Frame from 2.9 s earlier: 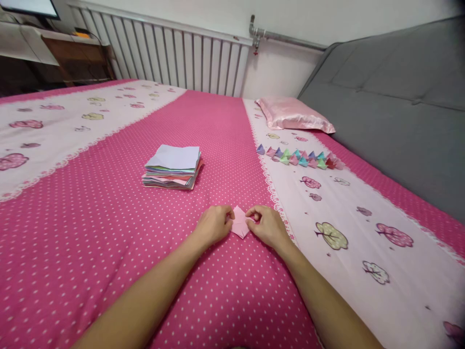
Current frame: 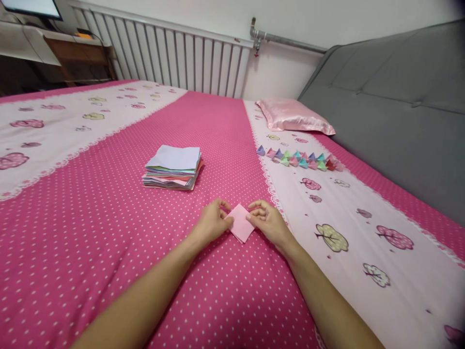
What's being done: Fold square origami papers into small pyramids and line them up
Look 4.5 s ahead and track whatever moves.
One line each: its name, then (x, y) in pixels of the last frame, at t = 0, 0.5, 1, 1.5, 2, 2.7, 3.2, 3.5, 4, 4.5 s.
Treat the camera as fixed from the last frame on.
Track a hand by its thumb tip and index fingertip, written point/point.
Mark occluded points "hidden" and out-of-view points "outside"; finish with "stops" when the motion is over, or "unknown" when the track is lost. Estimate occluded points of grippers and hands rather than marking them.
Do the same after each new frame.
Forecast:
left hand: (233, 220)/(231, 212) (228, 222)/(237, 221) (242, 243)/(238, 223) (233, 223)/(232, 224) (228, 219)/(226, 224) (232, 221)/(232, 220) (229, 223)/(231, 220) (225, 223)/(231, 220) (219, 224)/(231, 220) (219, 224)/(235, 218)
right hand: (247, 216)/(249, 208) (251, 230)/(244, 218) (250, 234)/(245, 221) (251, 224)/(248, 223) (248, 220)/(253, 225) (244, 221)/(245, 220) (245, 223)/(245, 220) (250, 223)/(245, 219) (260, 226)/(245, 218) (252, 226)/(243, 216)

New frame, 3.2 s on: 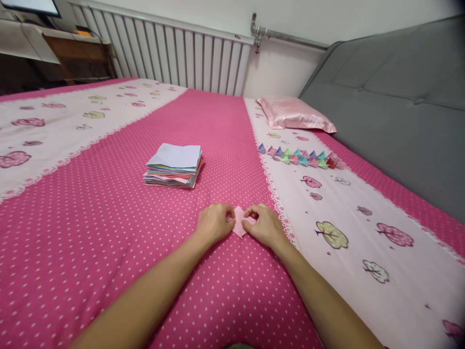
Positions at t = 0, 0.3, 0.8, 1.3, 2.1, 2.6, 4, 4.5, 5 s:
pink origami paper: (239, 221) (240, 220) (240, 221) (241, 221) (239, 206) (238, 207) (236, 205) (241, 209) (242, 210)
left hand: (230, 220)/(232, 218) (226, 220)/(232, 218) (220, 222)/(232, 218) (220, 222)/(236, 215) (244, 214)/(242, 211) (244, 215)/(241, 212) (246, 214)/(241, 217) (239, 204)/(238, 200) (239, 204)/(237, 209)
right hand: (245, 221)/(246, 217) (251, 220)/(245, 217) (260, 223)/(246, 215) (253, 223)/(244, 214) (248, 211)/(247, 202) (247, 214)/(244, 202) (246, 214)/(243, 217) (249, 209)/(247, 210) (252, 207)/(250, 205)

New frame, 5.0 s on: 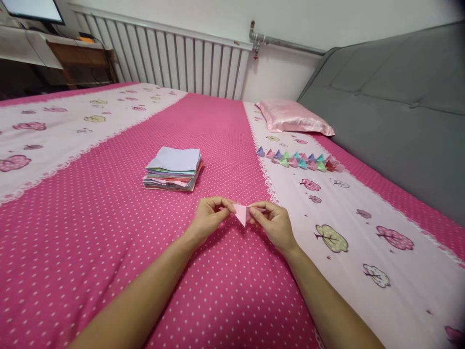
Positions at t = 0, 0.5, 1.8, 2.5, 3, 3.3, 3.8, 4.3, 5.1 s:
left hand: (237, 208)/(235, 213) (236, 210)/(232, 207) (242, 215)/(240, 214) (240, 214)/(240, 216) (242, 213)/(241, 211) (243, 215)/(242, 217) (242, 217)/(243, 220) (237, 208)/(235, 211) (243, 218)/(242, 219)
right hand: (251, 210)/(249, 209) (257, 211)/(255, 209) (252, 212)/(251, 210) (254, 211)/(252, 205) (254, 210)/(252, 209) (250, 217)/(249, 216) (248, 221)/(254, 223) (259, 213)/(269, 216) (247, 220)/(246, 213)

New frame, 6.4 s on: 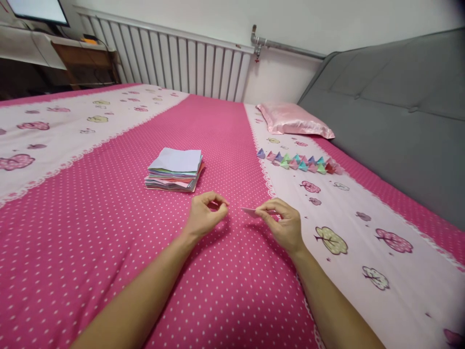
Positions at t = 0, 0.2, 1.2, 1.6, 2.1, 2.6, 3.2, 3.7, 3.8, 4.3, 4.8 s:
pink origami paper: (250, 211) (244, 219) (241, 207) (243, 207) (243, 208) (248, 213) (252, 215) (244, 219) stops
left hand: (225, 207)/(228, 206) (239, 225)/(248, 210) (237, 211)/(245, 202) (235, 212)/(246, 202) (234, 213)/(245, 201) (239, 219)/(250, 203) (250, 230)/(253, 201) (239, 220)/(255, 210) (238, 220)/(255, 211) (242, 218)/(245, 201) (244, 211)/(249, 206)
right hand: (259, 210)/(258, 211) (253, 215)/(251, 216) (254, 211)/(253, 210) (256, 206)/(251, 210) (255, 208)/(252, 209) (251, 213)/(248, 211) (249, 218)/(250, 208) (250, 218)/(244, 207) (250, 219)/(244, 204) (252, 216)/(242, 209) (255, 216)/(242, 207)

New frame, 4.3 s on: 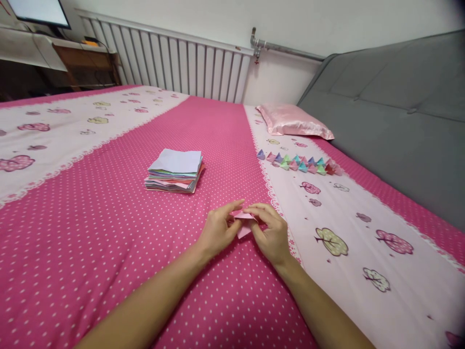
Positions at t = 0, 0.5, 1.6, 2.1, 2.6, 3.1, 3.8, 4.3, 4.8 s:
pink origami paper: (244, 222) (243, 219) (247, 224) (247, 227) (246, 232) stops
left hand: (242, 219)/(245, 203) (244, 213)/(249, 207) (254, 227)/(251, 234) (252, 237)/(248, 243) (239, 230)/(243, 233) (240, 232)/(242, 233) (242, 235)/(245, 236) (242, 235)/(244, 234) (242, 236)/(240, 234)
right hand: (252, 218)/(242, 210) (255, 218)/(242, 209) (249, 217)/(247, 211) (248, 215)/(249, 221) (242, 220)/(240, 222) (253, 233)/(247, 228) (250, 231)/(248, 227) (259, 231)/(250, 225) (248, 231)/(238, 228)

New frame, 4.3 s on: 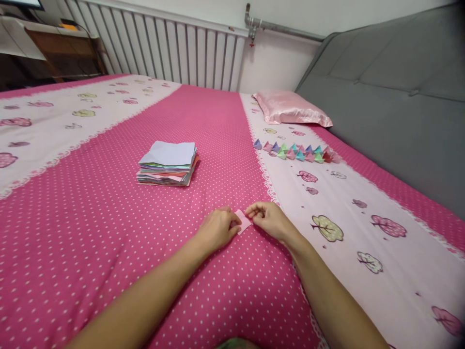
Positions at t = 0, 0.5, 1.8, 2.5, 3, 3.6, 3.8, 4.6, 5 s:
left hand: (237, 226)/(240, 225) (237, 227)/(235, 225) (231, 223)/(230, 223) (228, 217)/(227, 223) (223, 218)/(223, 222) (227, 217)/(226, 226) (234, 221)/(227, 228) (243, 211)/(240, 217) (243, 212)/(237, 219)
right hand: (254, 221)/(245, 216) (244, 222)/(233, 219) (243, 226)/(234, 219) (244, 216)/(241, 219) (242, 216)/(243, 215) (242, 216)/(242, 213) (242, 215)/(242, 213) (243, 212)/(240, 216) (240, 216)/(244, 222)

